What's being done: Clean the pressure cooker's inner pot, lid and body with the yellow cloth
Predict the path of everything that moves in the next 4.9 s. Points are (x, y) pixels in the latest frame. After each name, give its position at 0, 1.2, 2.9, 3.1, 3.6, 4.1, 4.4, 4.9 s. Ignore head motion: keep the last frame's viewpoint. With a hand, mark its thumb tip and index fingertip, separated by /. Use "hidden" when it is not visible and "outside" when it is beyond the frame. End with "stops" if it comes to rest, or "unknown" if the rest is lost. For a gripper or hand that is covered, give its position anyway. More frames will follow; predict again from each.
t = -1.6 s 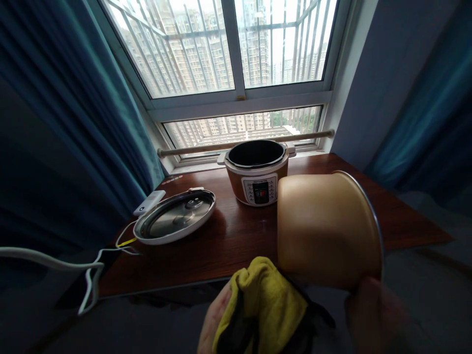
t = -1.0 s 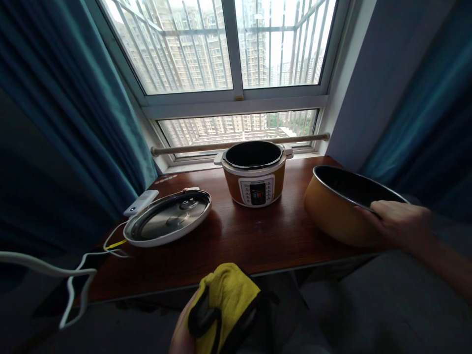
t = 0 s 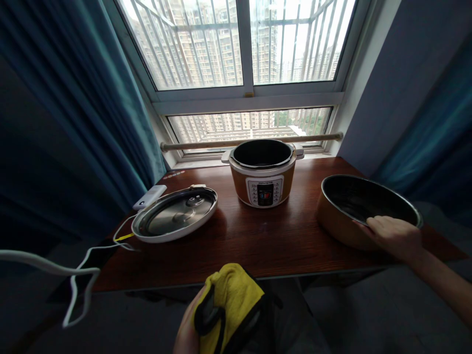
round metal pressure cooker lid: (176, 214) (176, 214) hidden (216, 256) (256, 264) (258, 258) stops
yellow and dark grey cloth: (229, 308) (254, 283) (306, 269) (306, 268) (327, 267) (316, 250) (289, 288) (281, 290)
left hand: (209, 283)/(212, 264) (241, 283)/(240, 265) unknown
right hand: (360, 228)/(377, 231) (277, 280)/(254, 273) (321, 260)/(315, 256) (322, 261)/(317, 256) (336, 264)/(326, 259) (314, 263)/(313, 254) (259, 310)/(256, 298) (288, 279)/(283, 275)

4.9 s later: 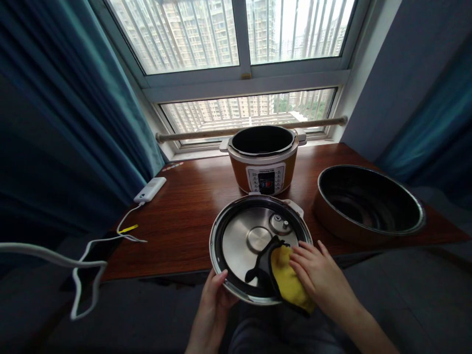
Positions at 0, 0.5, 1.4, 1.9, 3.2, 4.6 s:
round metal pressure cooker lid: (260, 248) (260, 249) (264, 251) (264, 250) (269, 253) (280, 248)
yellow and dark grey cloth: (284, 275) (286, 272) (288, 271) (278, 298) (271, 241) (263, 221)
left hand: (231, 271)/(229, 256) (230, 273)/(228, 260) (234, 274)/(229, 257) (232, 269)/(228, 255) (237, 265)/(238, 255) (271, 226)/(277, 217)
right hand: (291, 265)/(285, 262) (280, 302)/(270, 292) (294, 287)/(283, 276) (248, 277)/(240, 273) (264, 239)/(262, 238) (313, 278)/(322, 292)

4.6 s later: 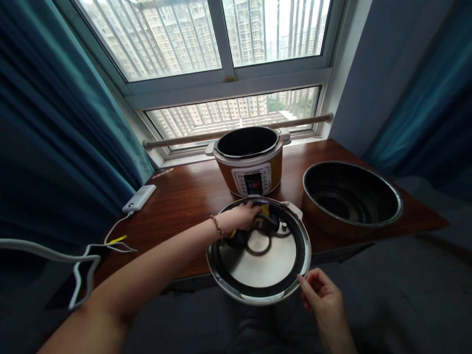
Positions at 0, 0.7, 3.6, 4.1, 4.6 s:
round metal pressure cooker lid: (259, 250) (256, 249) hidden (169, 222) (169, 222)
yellow and dark grey cloth: (251, 222) (260, 269) hidden hidden (242, 218)
left hand: (258, 227)/(265, 218) (264, 279)/(273, 285) unknown
right hand: (297, 276)/(306, 288) (289, 285)/(298, 299) (302, 245)/(300, 245) (283, 224)/(283, 228) (251, 214)/(242, 230)

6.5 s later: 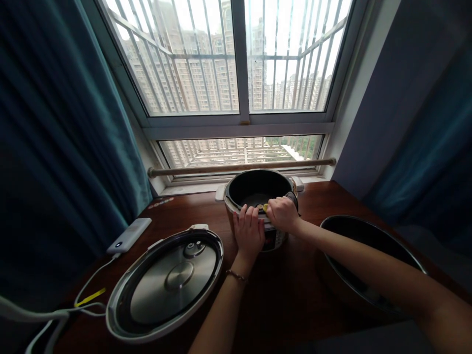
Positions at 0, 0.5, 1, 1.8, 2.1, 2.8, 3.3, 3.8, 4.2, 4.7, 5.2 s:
yellow and dark grey cloth: (277, 205) (279, 201) (271, 173) (273, 170) (280, 185) (280, 201) (278, 213) (263, 213) (272, 223) (242, 218) (239, 221)
left hand: (261, 221)/(259, 209) (261, 224)/(259, 211) (259, 224)/(258, 211) (260, 224)/(258, 211) (260, 224)/(259, 211) (260, 224)/(259, 211) (260, 225)/(259, 211) (265, 217)/(261, 201) (270, 216)/(265, 217) (247, 200)/(245, 209) (246, 207)/(242, 214)
right hand: (268, 206)/(271, 211) (281, 203)/(285, 206) (277, 181)/(269, 177) (275, 178)/(275, 181) (284, 194)/(283, 196) (279, 199)/(283, 201) (279, 207)/(280, 211) (261, 213)/(259, 221) (292, 187)/(284, 186) (286, 193)/(280, 198) (288, 194)/(282, 199)

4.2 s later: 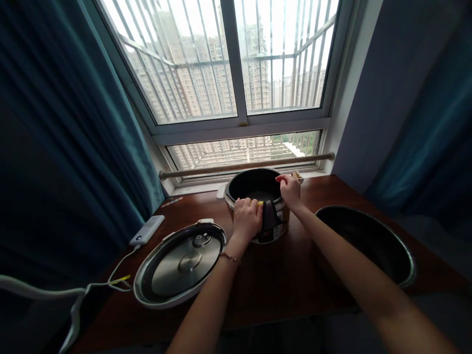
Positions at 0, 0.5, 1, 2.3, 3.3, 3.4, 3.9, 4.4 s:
yellow and dark grey cloth: (265, 212) (240, 209) (237, 212) (254, 175) (231, 198) (234, 209) (234, 194) (254, 173)
left hand: (263, 206)/(259, 208) (244, 194)/(242, 202) (242, 200)/(239, 206) (251, 168)/(251, 169) (238, 193)/(235, 195) (239, 196)/(236, 198) (232, 185)/(233, 185) (251, 167)/(251, 167)
right hand: (283, 181)/(276, 180) (278, 187)/(274, 192) stops

